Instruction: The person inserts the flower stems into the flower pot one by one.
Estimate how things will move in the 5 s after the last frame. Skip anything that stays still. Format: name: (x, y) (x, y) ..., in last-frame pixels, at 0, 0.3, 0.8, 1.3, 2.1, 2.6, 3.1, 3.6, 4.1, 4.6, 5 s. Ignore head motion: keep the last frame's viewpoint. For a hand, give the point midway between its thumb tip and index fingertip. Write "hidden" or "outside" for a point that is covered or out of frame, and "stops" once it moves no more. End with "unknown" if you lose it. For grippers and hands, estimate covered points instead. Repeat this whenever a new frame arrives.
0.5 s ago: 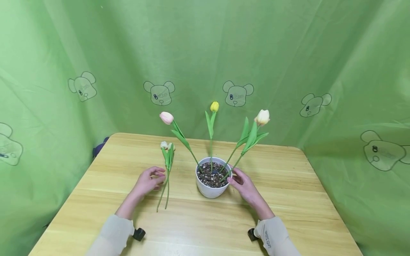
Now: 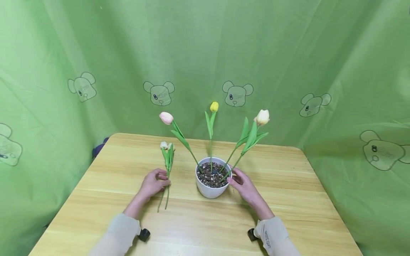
white tulip with pink tinge: (168, 166) (167, 166) (167, 166) (166, 165) (160, 160) (153, 150) (151, 144) (166, 138) (197, 135) (212, 138) (212, 139)
left hand: (179, 177) (179, 178) (180, 177) (178, 176) (171, 170) (167, 163) (165, 158) (180, 156) (209, 154) (222, 153) (223, 154)

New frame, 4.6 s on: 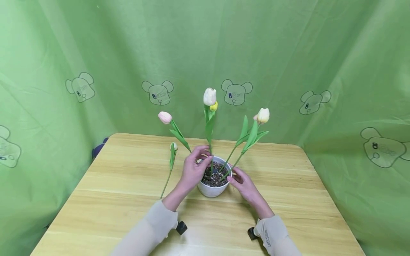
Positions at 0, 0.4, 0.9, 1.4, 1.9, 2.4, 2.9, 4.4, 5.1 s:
white tulip with pink tinge: (210, 138) (211, 140) (216, 144) (218, 146) (216, 147) (220, 148) (220, 148) (218, 143) (214, 140)
left hand: (222, 153) (223, 153) (225, 157) (226, 160) (224, 158) (225, 160) (225, 162) (224, 159) (219, 159)

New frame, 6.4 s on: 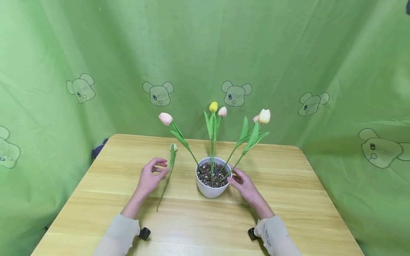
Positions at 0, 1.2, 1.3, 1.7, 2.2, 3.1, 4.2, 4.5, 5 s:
cream white tulip: (171, 171) (167, 170) (166, 170) (165, 169) (159, 163) (150, 147) (191, 141) (201, 139) (205, 138)
left hand: (179, 165) (179, 178) (178, 178) (176, 176) (172, 173) (166, 161) (204, 158) (213, 156) (217, 154)

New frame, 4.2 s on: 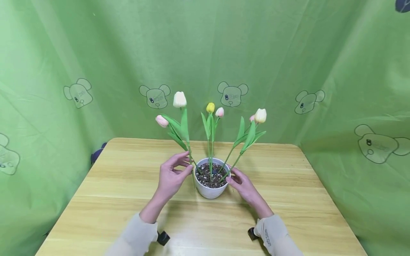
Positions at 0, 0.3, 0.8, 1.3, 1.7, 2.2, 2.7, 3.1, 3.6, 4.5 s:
cream white tulip: (188, 142) (198, 140) (202, 139) (201, 143) (204, 144) (205, 148) (207, 149) (208, 149) (207, 149) (203, 148)
left hand: (202, 159) (210, 157) (214, 155) (213, 158) (215, 159) (216, 162) (216, 164) (217, 165) (218, 167) (217, 163)

